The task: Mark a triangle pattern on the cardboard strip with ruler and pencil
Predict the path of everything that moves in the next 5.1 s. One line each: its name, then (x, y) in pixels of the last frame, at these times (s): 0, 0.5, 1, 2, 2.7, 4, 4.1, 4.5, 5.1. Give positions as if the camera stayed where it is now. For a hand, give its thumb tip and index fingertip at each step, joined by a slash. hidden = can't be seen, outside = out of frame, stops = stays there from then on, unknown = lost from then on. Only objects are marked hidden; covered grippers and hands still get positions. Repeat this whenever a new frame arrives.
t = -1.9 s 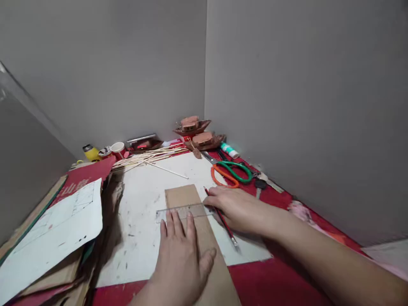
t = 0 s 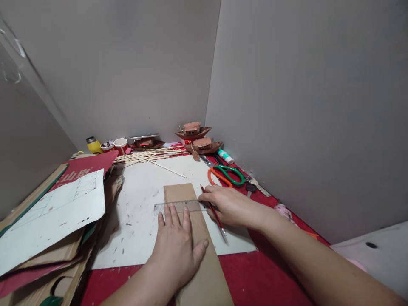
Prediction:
red pencil: (214, 211) (214, 210) (215, 191) (177, 184) (173, 181) (178, 180) stops
right hand: (211, 207)/(202, 206) (211, 207)/(202, 207) (194, 189)/(186, 189) (167, 191)/(170, 196) stops

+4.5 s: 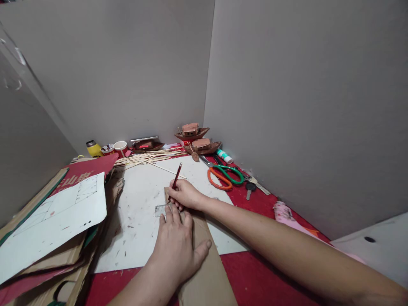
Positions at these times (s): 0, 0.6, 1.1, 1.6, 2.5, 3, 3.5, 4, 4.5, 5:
clear plastic ruler: (182, 210) (182, 210) (182, 209) (183, 207) (186, 207) (185, 211) (202, 194) (204, 195) (197, 168) (197, 168)
red pencil: (175, 181) (177, 181) (182, 179) (195, 179) (215, 177) (214, 218) (219, 197) (225, 196) (238, 194) (243, 199)
brown cardboard strip: (195, 247) (195, 247) (195, 247) (195, 247) (195, 247) (195, 247) (195, 247) (194, 246) (196, 235) (200, 236)
left hand: (207, 240)/(186, 210) (208, 240)/(187, 210) (207, 240)/(186, 208) (206, 239)/(186, 208) (205, 237)/(186, 207) (183, 216)/(181, 209) (159, 195)/(156, 195) (181, 207)/(182, 204) (177, 204)/(180, 196) (187, 213)/(189, 203)
right hand: (167, 192)/(170, 194) (168, 191)/(172, 195) (178, 191)/(180, 193) (189, 189)/(192, 191) (203, 181)/(199, 188) (213, 222)/(202, 211) (199, 200)/(209, 203) (200, 191)/(202, 197) (206, 186)/(207, 189) (206, 194)/(209, 189)

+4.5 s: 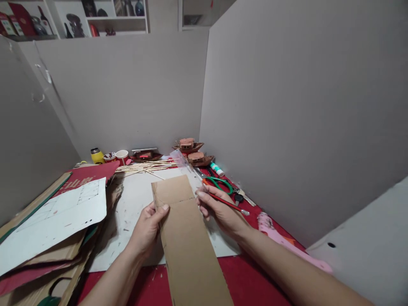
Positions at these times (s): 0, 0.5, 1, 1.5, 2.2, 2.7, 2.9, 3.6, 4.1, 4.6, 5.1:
clear plastic ruler: (190, 176) (190, 176) (189, 178) (193, 172) (203, 171) (201, 170) (200, 169) (192, 183) (164, 219) stops
red pencil: (222, 200) (226, 204) (226, 205) (225, 200) (233, 196) (232, 197) (232, 198) (223, 198) (209, 242) (210, 209) (200, 212)
brown cardboard strip: (187, 238) (191, 238) (189, 238) (190, 229) (177, 220) (175, 220) (173, 221) (183, 233) (183, 233) (183, 233) (183, 223)
left hand: (171, 205)/(175, 201) (179, 213)/(182, 206) (172, 205)/(177, 205) (186, 221)/(189, 215) (166, 202)/(166, 194) (164, 199)/(167, 197) (162, 199)/(163, 196) (164, 204)/(156, 197) (169, 202)/(169, 204) (170, 206)/(167, 206) (170, 207)/(163, 211)
right hand: (197, 192)/(198, 195) (196, 198)/(200, 195) (196, 201)/(196, 196) (198, 196)/(199, 191) (208, 181)/(206, 186) (206, 182)/(205, 186) (206, 183)/(205, 187) (201, 190)/(197, 183) (183, 242)/(167, 215) (191, 200)/(186, 194) (191, 209)/(184, 194)

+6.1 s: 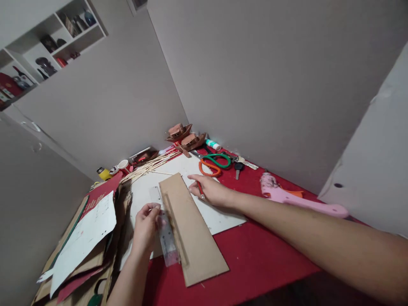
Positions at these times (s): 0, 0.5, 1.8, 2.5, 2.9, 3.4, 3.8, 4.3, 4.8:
clear plastic ruler: (163, 224) (181, 220) (195, 213) (192, 208) (191, 196) (195, 189) (195, 192) (201, 192) (179, 215)
red pencil: (200, 188) (201, 188) (207, 177) (209, 175) (214, 168) (218, 163) (217, 166) (217, 165) (205, 181)
thin wooden skewer: (165, 173) (165, 173) (165, 173) (165, 173) (165, 173) (164, 164) (163, 155) (156, 164) (156, 164)
left hand: (163, 204)/(159, 208) (176, 202)/(168, 196) (159, 195)/(155, 195) (165, 199)/(156, 192) (167, 174)/(164, 171) unknown
right hand: (191, 191)/(183, 181) (192, 187)/(185, 177) (189, 179)/(192, 185) (189, 177)/(193, 181) (193, 166)/(196, 171) (194, 160)/(198, 166) (193, 164)/(197, 169) (194, 165)/(200, 169) (182, 184)/(188, 187)

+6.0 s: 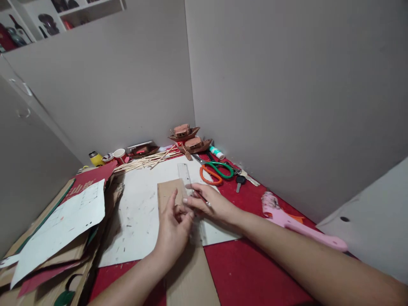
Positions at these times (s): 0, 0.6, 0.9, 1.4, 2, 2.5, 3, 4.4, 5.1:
clear plastic ruler: (189, 198) (195, 199) (195, 204) (194, 206) (178, 199) (178, 196) (178, 204) (185, 195) (184, 195)
red pencil: (202, 197) (197, 198) (198, 197) (199, 196) (208, 201) (206, 200) (204, 209) (207, 202) (211, 201)
brown cardboard strip: (184, 238) (184, 238) (192, 254) (174, 252) (172, 240) stops
left hand: (196, 210)/(175, 189) (173, 217)/(160, 199) (175, 230)/(164, 206) (176, 230)/(166, 205) (161, 182)/(161, 183) (158, 183)/(158, 182) (161, 186)/(159, 183) (167, 197)/(172, 195) (180, 208)/(175, 194)
right hand: (182, 201)/(183, 195) (189, 184)/(187, 190) (185, 197)/(184, 190) (186, 199)/(184, 195) (186, 194)/(196, 206) (192, 197)/(186, 190) (198, 210)/(185, 196) (205, 197)/(189, 189) (205, 195)/(198, 187)

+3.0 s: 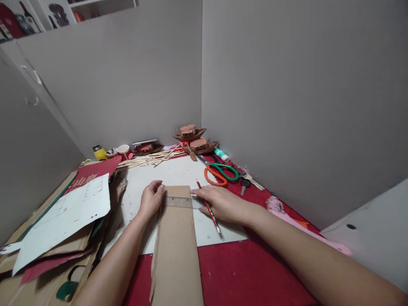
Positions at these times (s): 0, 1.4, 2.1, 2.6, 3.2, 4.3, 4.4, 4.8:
clear plastic ruler: (182, 202) (190, 193) (189, 193) (188, 193) (192, 200) (187, 192) stops
red pencil: (209, 208) (212, 202) (216, 201) (214, 204) (219, 206) (210, 200) stops
left hand: (166, 184)/(164, 180) (171, 194)/(177, 193) (185, 206)/(179, 192) (192, 214)/(182, 194) (189, 215)/(186, 201) (193, 215)/(181, 196) stops
right hand: (202, 209)/(190, 194) (210, 197)/(194, 188) (210, 195)/(203, 186) (208, 198)/(196, 192) (215, 199)/(200, 194) (207, 194)/(195, 190) stops

